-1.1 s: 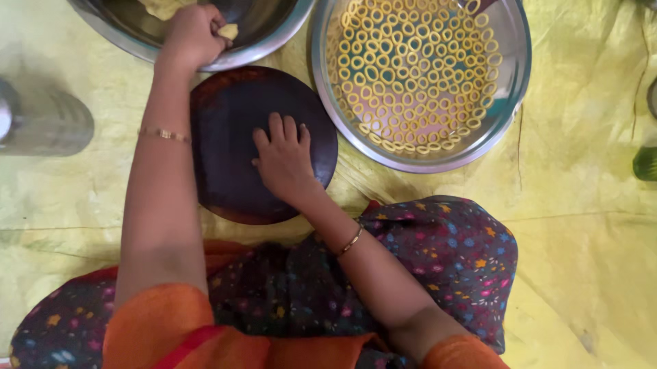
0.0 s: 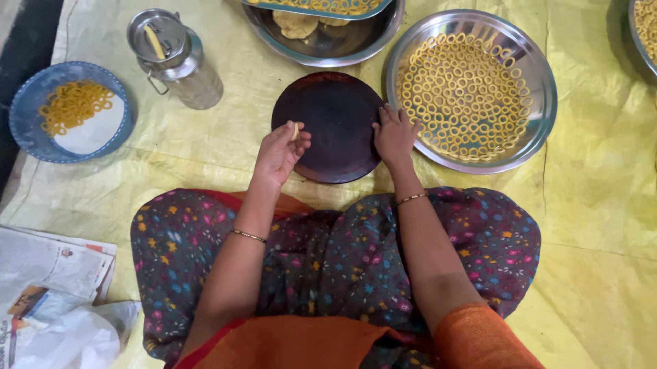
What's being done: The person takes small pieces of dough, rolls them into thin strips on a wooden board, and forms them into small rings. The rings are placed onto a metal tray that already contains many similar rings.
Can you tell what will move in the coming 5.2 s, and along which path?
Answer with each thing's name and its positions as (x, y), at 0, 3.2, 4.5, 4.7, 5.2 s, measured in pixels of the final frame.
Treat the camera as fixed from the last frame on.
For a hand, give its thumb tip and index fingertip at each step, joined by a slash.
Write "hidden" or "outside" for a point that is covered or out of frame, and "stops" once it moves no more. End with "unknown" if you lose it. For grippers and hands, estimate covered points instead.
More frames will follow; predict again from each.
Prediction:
left hand: (290, 123)/(300, 125) (322, 52)/(317, 43) (310, 55)/(308, 49) (311, 54)/(306, 50) (309, 46)/(307, 44)
right hand: (375, 124)/(383, 109) (331, 125)/(334, 114) stops

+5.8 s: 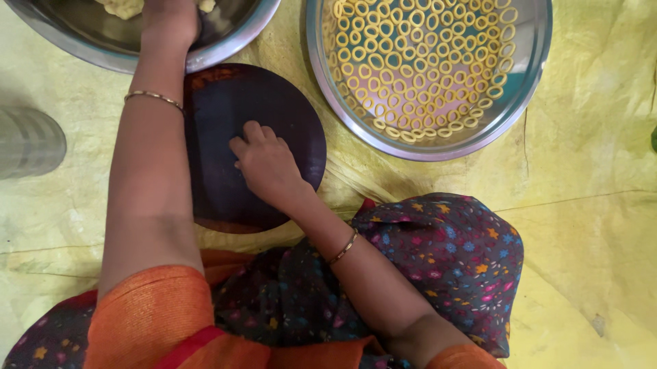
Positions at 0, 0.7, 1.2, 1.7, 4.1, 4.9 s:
rectangular tray of dough rings: hidden hidden hidden hidden (29, 13) (96, 31)
left hand: outside (212, 17)/(205, 7) (217, 20)/(217, 16) (136, 29)/(151, 30) outside (201, 144)/(189, 131)
right hand: (238, 165)/(236, 150) (238, 167)/(234, 148) (238, 167)/(236, 151) (232, 172)/(227, 152) (223, 171)/(216, 155) (218, 165)/(222, 154)

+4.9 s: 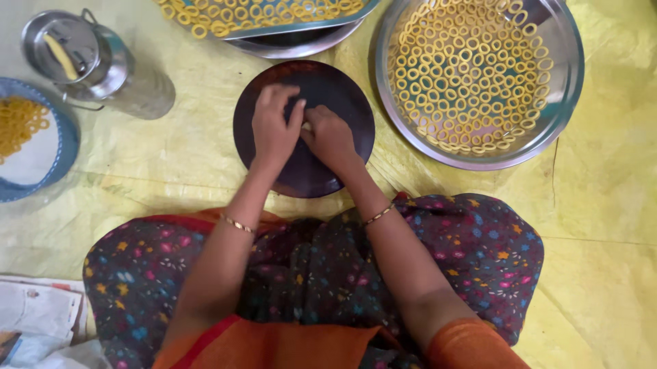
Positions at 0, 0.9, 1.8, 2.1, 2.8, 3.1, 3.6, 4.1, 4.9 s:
small dough piece rolled into a strip: (306, 126) hidden hidden hidden hidden hidden (290, 163) (293, 141) (297, 141)
left hand: (301, 102)/(296, 91) (342, 130)/(322, 95) (340, 160)/(320, 118) (341, 157)/(316, 118) (339, 187)/(331, 140) (345, 114)/(333, 67) (341, 198)/(341, 152) (355, 143)/(346, 99) (362, 144)/(356, 103)
right hand: (300, 131)/(305, 122) (349, 129)/(349, 120) (365, 138)/(373, 108) (365, 136)/(373, 109) (364, 132)/(365, 124) (370, 96)/(372, 93) (352, 105)/(357, 96) (352, 100)/(354, 90) (350, 98)/(351, 87)

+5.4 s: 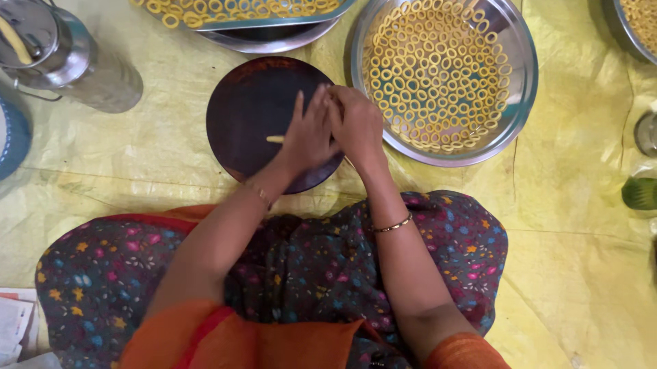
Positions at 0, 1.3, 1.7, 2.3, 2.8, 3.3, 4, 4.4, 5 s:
small dough piece rolled into a strip: (279, 139) (304, 162) (316, 153) (293, 178) (284, 162) (265, 158) (269, 156) (280, 149) (273, 139)
short bit of yellow dough: hidden hidden hidden hidden hidden hidden (231, 121) (163, 97) (20, 49)
left hand: (341, 138)/(335, 102) (322, 169)/(317, 122) (324, 143)/(308, 99) (304, 200)/(299, 156) (280, 162)/(278, 158) (270, 150)/(270, 158) (230, 127)/(232, 118) outside (274, 149)/(265, 114)
right hand: (330, 100)/(331, 88) (326, 102)/(330, 90) (321, 106)/(325, 89) (314, 115)/(317, 95) (292, 158)/(283, 130) (271, 159)/(270, 153) (276, 136)/(276, 127) (293, 128)/(293, 121) (289, 124)/(287, 117)

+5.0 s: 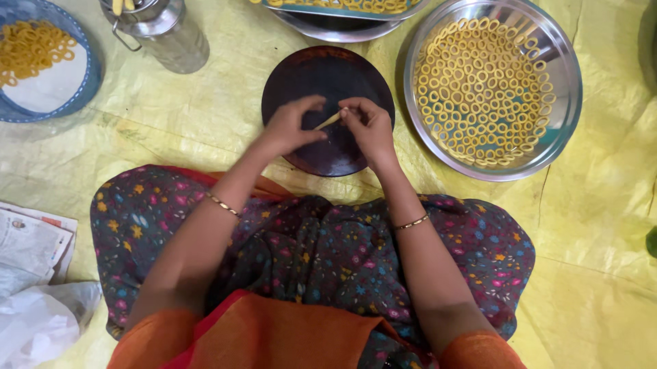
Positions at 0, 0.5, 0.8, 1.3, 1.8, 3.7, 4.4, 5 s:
small dough piece rolled into a strip: (330, 121) (326, 126) (321, 131) (314, 139) (316, 131) (337, 123) (349, 115) (315, 146)
left hand: (322, 135)/(320, 102) (324, 142)/(318, 107) (362, 112)/(351, 77) (367, 164)/(368, 124) (377, 138)/(373, 99) (358, 30)/(340, 17) (367, 86)/(350, 49) (369, 168)/(371, 127)
right hand: (342, 112)/(341, 106) (354, 122)/(362, 110) (373, 96)/(375, 92) (373, 91)/(374, 87) (373, 93)/(375, 88) (388, 80)/(390, 73) (379, 91)/(378, 90) (378, 89)/(382, 81)

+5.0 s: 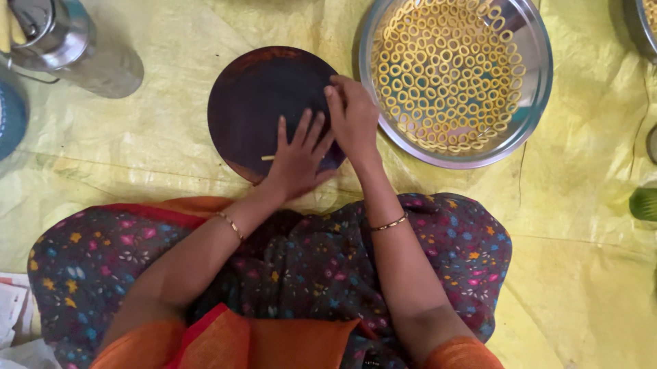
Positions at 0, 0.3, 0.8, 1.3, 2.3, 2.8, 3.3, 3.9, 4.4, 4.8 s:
small dough piece rolled into a strip: (271, 158) (308, 116) (293, 151) (292, 155) (291, 164) (286, 117) (290, 146) (296, 135) (287, 112) (279, 142)
left hand: (336, 172)/(333, 128) (326, 84)/(303, 40) (335, 158)/(327, 111) (322, 143)/(312, 97) (321, 188)/(312, 143) (284, 87)/(256, 47) (296, 156)/(286, 110) (307, 144)/(300, 99) (300, 77)/(277, 31) (318, 162)/(313, 116)

